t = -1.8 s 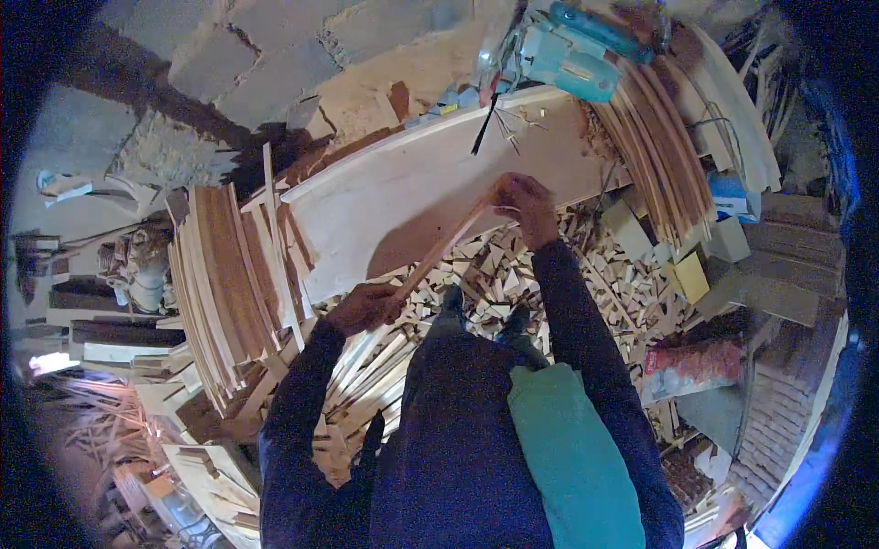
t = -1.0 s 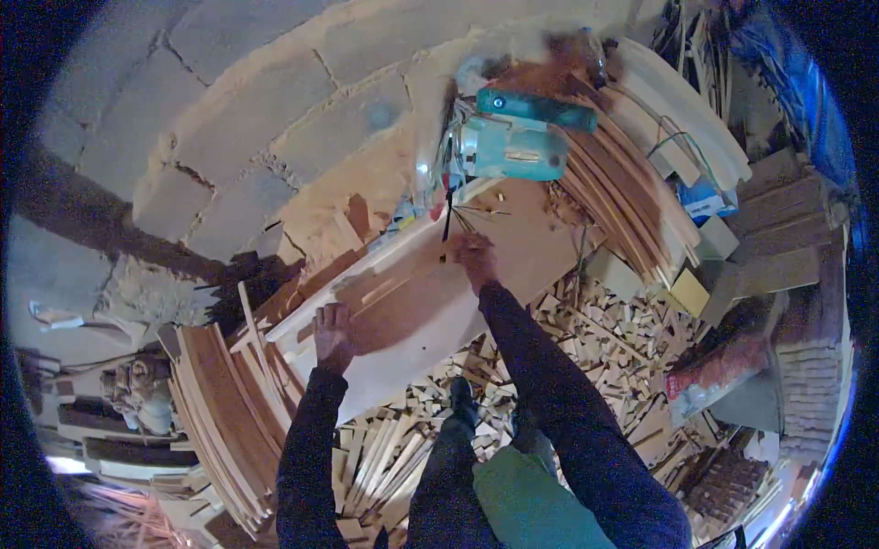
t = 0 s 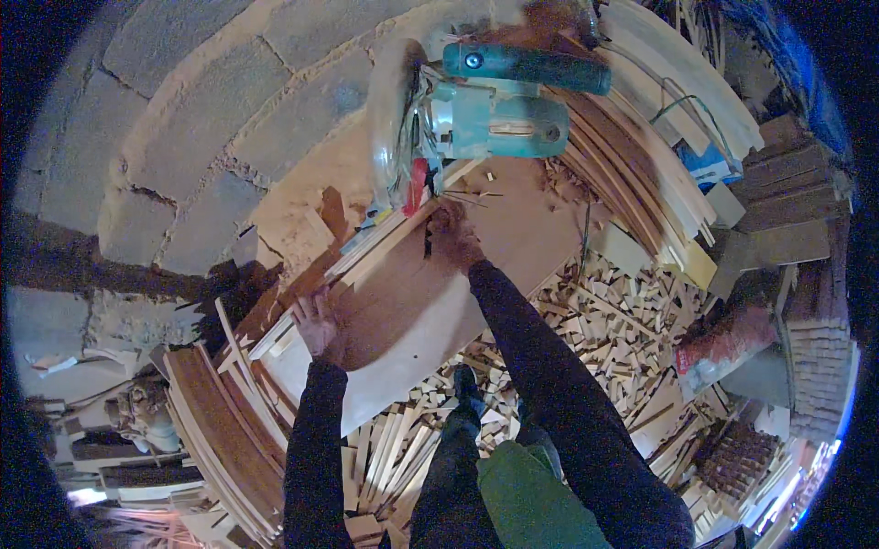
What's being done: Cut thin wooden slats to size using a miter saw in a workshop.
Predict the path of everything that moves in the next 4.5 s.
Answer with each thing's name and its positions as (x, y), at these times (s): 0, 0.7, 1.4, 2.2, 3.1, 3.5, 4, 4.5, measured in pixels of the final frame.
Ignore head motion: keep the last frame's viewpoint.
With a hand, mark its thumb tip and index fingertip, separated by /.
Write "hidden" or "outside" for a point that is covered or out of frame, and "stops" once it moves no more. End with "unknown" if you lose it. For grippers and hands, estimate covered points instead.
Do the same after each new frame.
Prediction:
thin wooden slats: (383, 248) (372, 243) (381, 241) (364, 256) (356, 274) (345, 277) stops
left hand: (327, 308)/(311, 294) (344, 285)/(319, 271) (357, 275)/(333, 263) (364, 284)/(329, 258) (362, 269)/(343, 255) (369, 260)/(340, 238) (373, 258)/(352, 234) (373, 246)/(361, 233)
right hand: (429, 227)/(434, 207) (420, 221)/(423, 202) (425, 220)/(429, 201) (424, 249)/(432, 221) (388, 257)/(389, 250) (382, 256)/(383, 250) (386, 259)/(389, 244) (490, 73)/(521, 7)

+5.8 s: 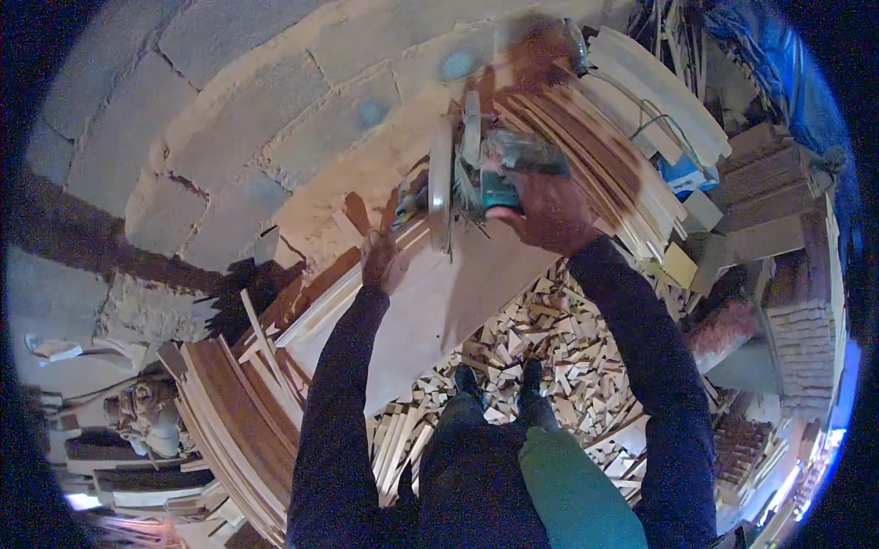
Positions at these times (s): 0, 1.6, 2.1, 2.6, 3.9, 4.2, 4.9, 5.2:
thin wooden slats: (368, 272) (366, 273) (401, 266) (437, 283) (543, 166) (562, 184) hidden hidden
teal miter saw: (501, 178) (491, 151) (503, 146) (493, 147) stops
left hand: (404, 251)/(390, 233) (320, 336)/(294, 332) (363, 328)/(344, 310) (425, 373)/(409, 355) (577, 195)/(572, 198) (594, 221)/(582, 209) (593, 249)/(595, 244) (644, 346)/(649, 329)
right hand: (494, 210)/(511, 167) (529, 114)/(504, 86) (546, 129)/(520, 104) (531, 116)/(527, 75) (641, 344)/(629, 342) (648, 377)/(638, 378) (645, 398)/(635, 392) (639, 372)/(621, 362)

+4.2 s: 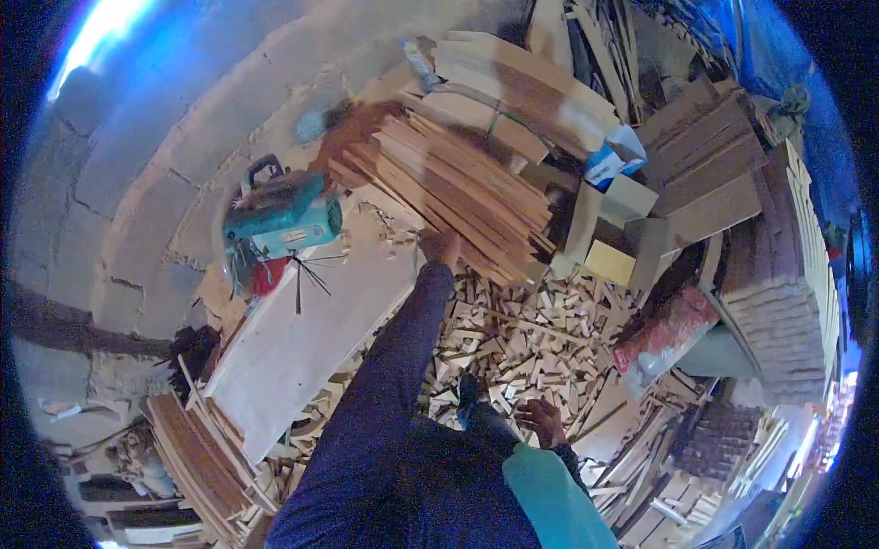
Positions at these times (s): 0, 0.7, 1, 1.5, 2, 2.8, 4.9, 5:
left hand: (456, 238)/(443, 228) (459, 269)/(465, 262) (496, 380)/(505, 359) (356, 349)/(351, 345) (332, 358)/(327, 352) (329, 359)/(325, 357) (326, 366)/(319, 357) (364, 347)/(360, 335)
right hand: (534, 401)/(527, 402) (538, 423)/(529, 415) (519, 399)/(495, 390) (537, 409)/(520, 393) (479, 403)/(465, 401) (415, 398)/(405, 399) (393, 434)/(391, 428) (409, 421)/(416, 415)

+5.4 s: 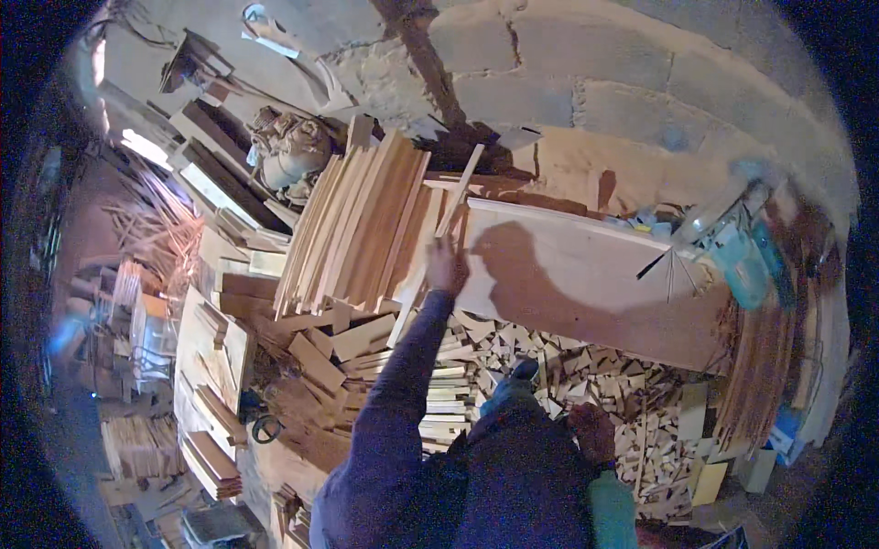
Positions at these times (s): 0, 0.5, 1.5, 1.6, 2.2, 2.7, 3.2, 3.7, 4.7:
pair of thin wooden slats: hidden hidden hidden hidden (420, 205) (413, 205) (501, 250) (512, 268) (515, 288)
left hand: (458, 253)/(447, 241) (440, 261)/(439, 245) (392, 269)/(386, 251) (391, 269)/(385, 250) (398, 266)/(380, 252) (404, 262)/(389, 255) (514, 315)/(512, 308) (509, 289)/(522, 292) (498, 311)/(516, 310)
right hand: (584, 411)/(579, 406) (575, 394)/(566, 394) (576, 404)/(576, 409) (577, 403)/(577, 408) (592, 399)/(582, 401) (567, 408)/(566, 399) (556, 360)/(546, 362) (531, 353)/(527, 346) (539, 351)/(518, 351)

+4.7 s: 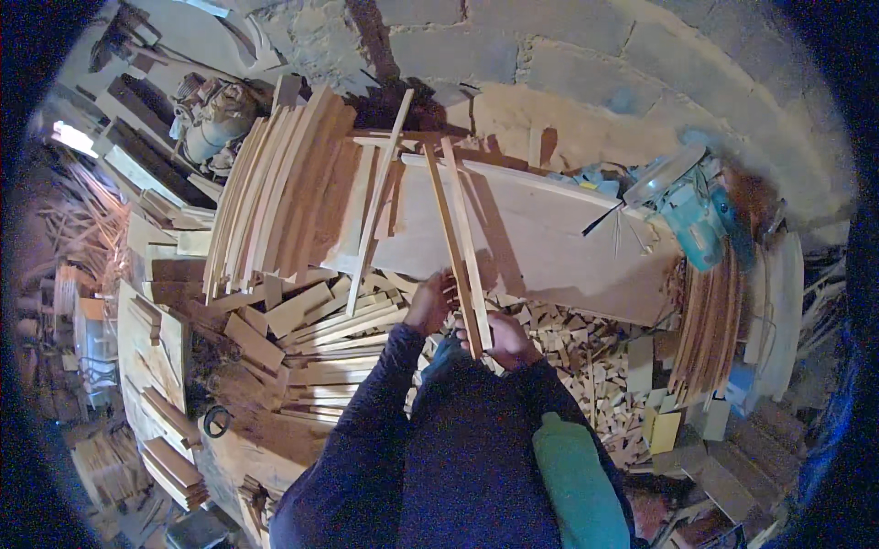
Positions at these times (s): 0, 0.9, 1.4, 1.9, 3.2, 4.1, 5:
pair of thin wooden slats: (459, 244) (462, 241) (462, 236) (452, 234) (470, 265) (483, 289) (496, 276)
left hand: (442, 270)/(460, 268) (466, 277)/(465, 274) (459, 256)/(459, 257) (450, 261)/(455, 262) (424, 327)/(431, 337) (427, 338)/(434, 335) (417, 300)/(421, 292)
right hand: (489, 310)/(466, 310) (487, 309)/(465, 312) (485, 309)/(467, 311) (471, 321)/(475, 315) (487, 235)/(478, 234) (518, 253)/(504, 242) (558, 267)/(568, 263)

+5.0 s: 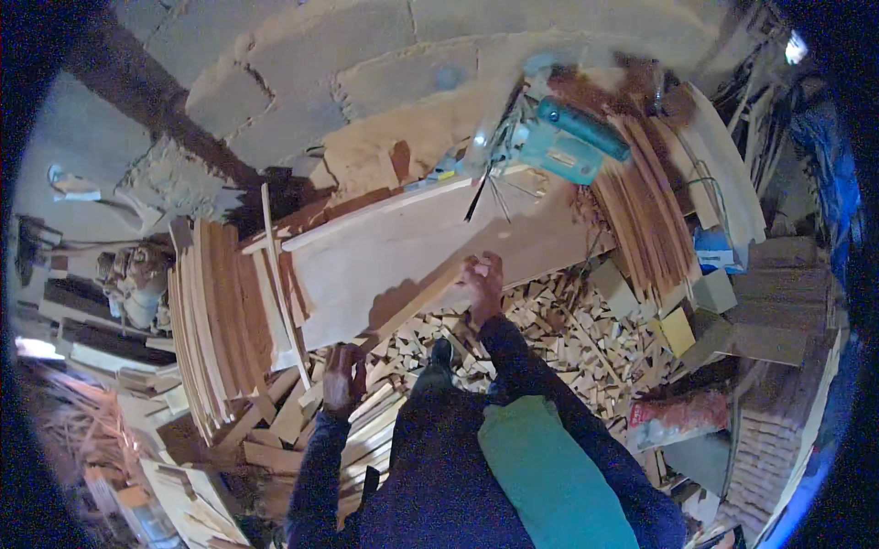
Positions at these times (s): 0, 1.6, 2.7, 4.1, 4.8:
pair of thin wooden slats: (419, 302) (441, 202) (441, 200) (426, 205) (422, 204)
left hand: (363, 357)/(362, 349) (372, 229)/(365, 213) (380, 241)/(362, 229) (337, 245)/(328, 239) (425, 206)/(419, 180)
right hand: (473, 263)/(482, 253) (498, 193)/(503, 184) (545, 192)/(536, 184) (521, 193)/(519, 186) (463, 212)/(468, 200)

